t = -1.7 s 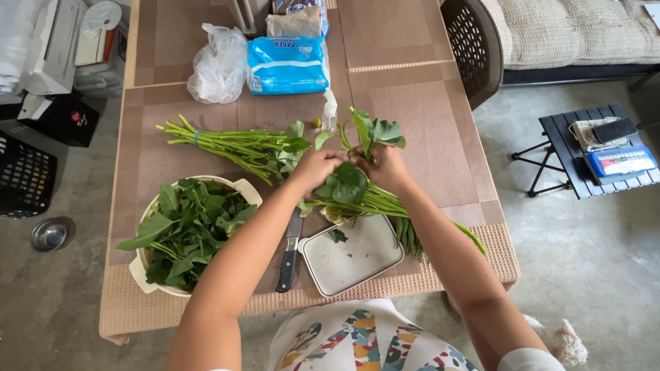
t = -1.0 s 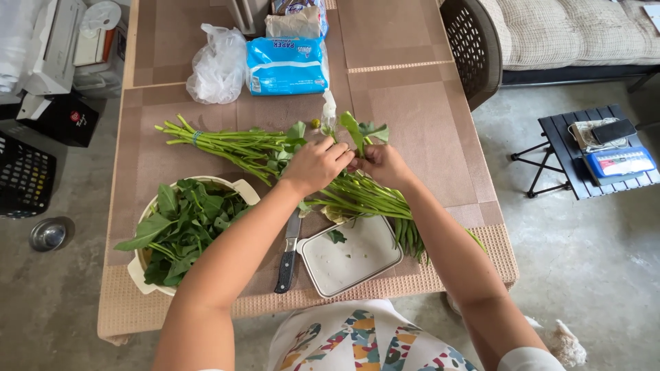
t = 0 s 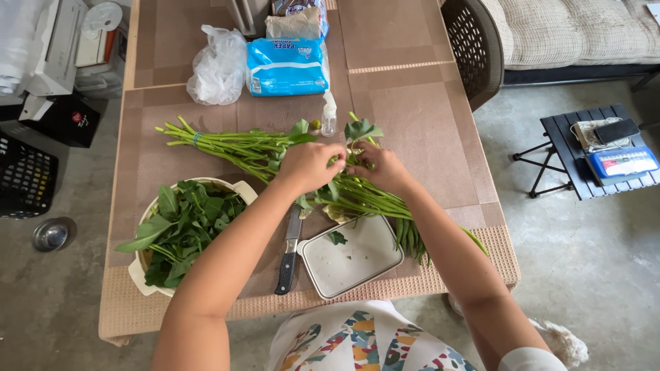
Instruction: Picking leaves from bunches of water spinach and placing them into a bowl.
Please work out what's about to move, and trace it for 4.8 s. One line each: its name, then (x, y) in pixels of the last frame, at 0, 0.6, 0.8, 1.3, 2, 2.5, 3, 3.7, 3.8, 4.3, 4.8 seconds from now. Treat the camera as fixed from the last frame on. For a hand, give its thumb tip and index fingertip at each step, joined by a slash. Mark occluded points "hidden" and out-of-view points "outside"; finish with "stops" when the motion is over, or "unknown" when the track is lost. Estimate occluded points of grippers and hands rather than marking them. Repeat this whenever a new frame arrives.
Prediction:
large bunch of water spinach with a yellow rubber band: (382, 200) (383, 200) (383, 203) (383, 201) (377, 192) (377, 192) (377, 192) (377, 192) (377, 192) (393, 193) (392, 194)
left hand: (345, 166)/(338, 165) (347, 163)/(346, 161) (346, 166)/(342, 167) (351, 158)/(343, 164) (283, 138)/(289, 151) (181, 220)/(187, 221) (189, 229)/(178, 222) (217, 190)/(210, 184) (279, 190)/(276, 183) (340, 174)/(345, 169) (350, 182)/(353, 177)
right hand: (353, 169)/(353, 146) (357, 169)/(356, 167) (357, 172)/(357, 165) (355, 175)/(359, 162) (328, 156)/(325, 136) (222, 217)/(211, 185) (225, 250)/(217, 225) (316, 206)/(305, 181) (350, 190)/(345, 178) (365, 184)/(356, 169) (364, 183)/(363, 179)

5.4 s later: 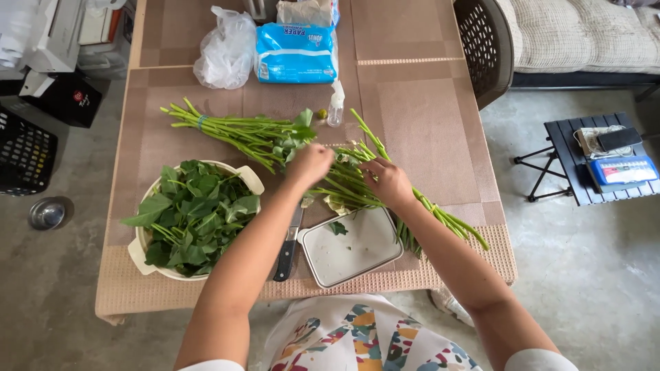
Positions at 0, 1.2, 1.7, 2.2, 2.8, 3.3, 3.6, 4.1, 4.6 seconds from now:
left hand: (336, 159)/(337, 166) (347, 187)/(349, 186) (352, 188)/(353, 187) (357, 180)/(361, 187) (322, 163)/(320, 150) (331, 159)/(333, 148) (336, 161)/(342, 151) (344, 154)/(342, 154) (338, 155)/(331, 163)
right hand: (366, 175)/(363, 170) (360, 190)/(361, 184) (365, 189)/(365, 185) (375, 180)/(373, 177) (375, 170)/(367, 166) (354, 170)/(353, 163) (349, 161)/(343, 165) (356, 162)/(349, 158) (354, 160)/(351, 151)

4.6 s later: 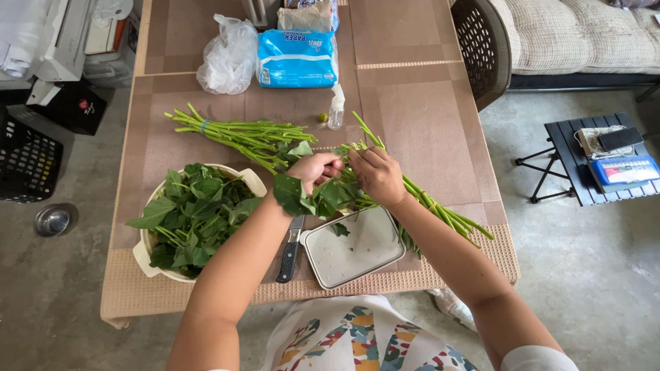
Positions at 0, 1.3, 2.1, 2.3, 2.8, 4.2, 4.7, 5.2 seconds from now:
large bunch of water spinach with a yellow rubber band: (397, 193) (380, 188) (380, 188) (380, 188) (380, 188) (401, 186) (405, 178) (392, 178)
left hand: (339, 156)/(332, 164) (239, 226)/(230, 213) (211, 288)/(196, 224) (210, 269)/(208, 246) (197, 262)/(199, 240) (338, 168)/(335, 172) (330, 153)/(330, 144) (323, 143)/(327, 131)
right hand: (355, 161)/(352, 151) (228, 214)/(205, 194) (247, 190)/(222, 174) (242, 206)/(208, 197) (245, 235)/(234, 195) (377, 194)/(372, 170) (387, 173)/(396, 145) (391, 181)/(378, 163)

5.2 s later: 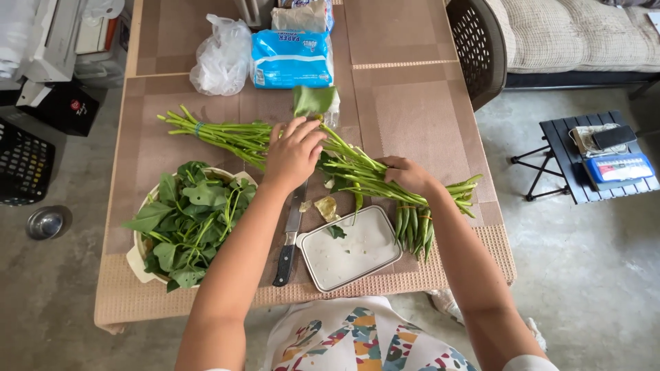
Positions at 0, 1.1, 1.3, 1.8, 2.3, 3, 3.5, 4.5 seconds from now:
left hand: (320, 143)/(324, 131) (333, 135)/(329, 130) (333, 134)/(327, 136) (329, 145)/(324, 159) (329, 178)/(332, 163) (346, 168)/(341, 166) (337, 159)/(323, 160) (357, 193)/(352, 184)
right hand: (389, 181)/(375, 163) (339, 140)/(337, 132) (345, 139)/(345, 132) (357, 128)/(354, 122) (367, 116)/(368, 88) (349, 172)/(350, 166) (366, 150)/(366, 150) (387, 116)/(385, 110)

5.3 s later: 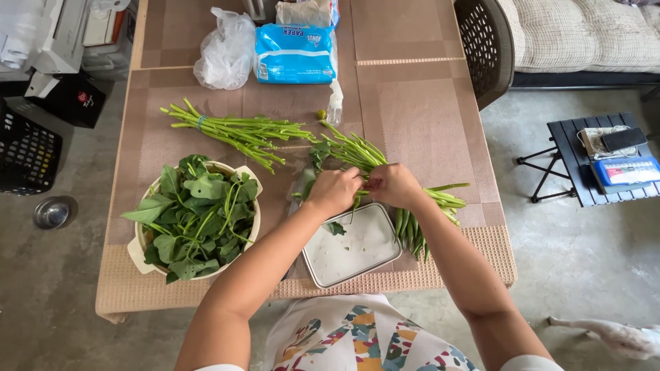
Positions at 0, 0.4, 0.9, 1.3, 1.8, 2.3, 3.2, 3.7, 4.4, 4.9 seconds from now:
large bunch of water spinach with a yellow rubber band: (390, 179) (387, 180) (376, 178) (376, 178) (376, 178) (376, 178) (390, 173) (386, 173) (398, 176) (391, 177)
left hand: (355, 186)/(356, 187) (349, 191)/(347, 191) (173, 156)/(186, 151) (162, 203)/(154, 194) (183, 204)/(135, 193) (201, 166)/(188, 159) (322, 164)/(311, 132) (337, 168)/(340, 150) (369, 174)/(371, 165) (368, 171)/(363, 173)
right hand: (368, 193)/(370, 185) (362, 195)/(363, 190) (264, 200)/(253, 165) (217, 225)/(198, 195) (236, 242)/(216, 199) (258, 191)/(245, 175) (362, 175)/(355, 166) (366, 174)/(360, 162) (376, 174)/(377, 162) (375, 179)/(378, 167)

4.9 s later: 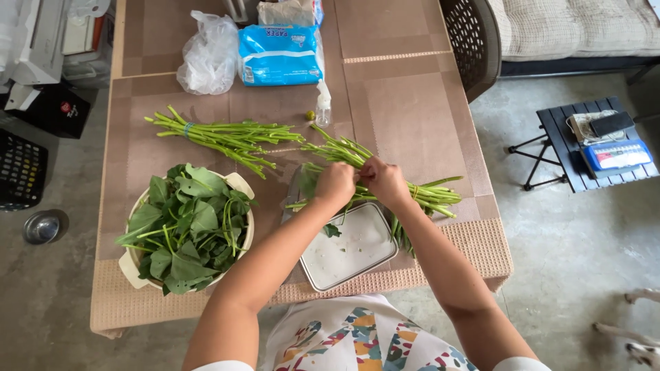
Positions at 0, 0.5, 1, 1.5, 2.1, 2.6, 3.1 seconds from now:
left hand: (355, 173)/(351, 175) (267, 178)/(265, 168) (187, 217)/(181, 206) (199, 219)/(198, 211) (213, 191)/(208, 183) (342, 204)/(339, 194) (296, 179)/(291, 190)
right hand: (363, 180)/(365, 169) (293, 201)/(286, 180) (226, 251)/(195, 224) (230, 245)/(210, 223) (284, 201)/(264, 187) (388, 203)/(394, 168) (400, 196)/(402, 160)

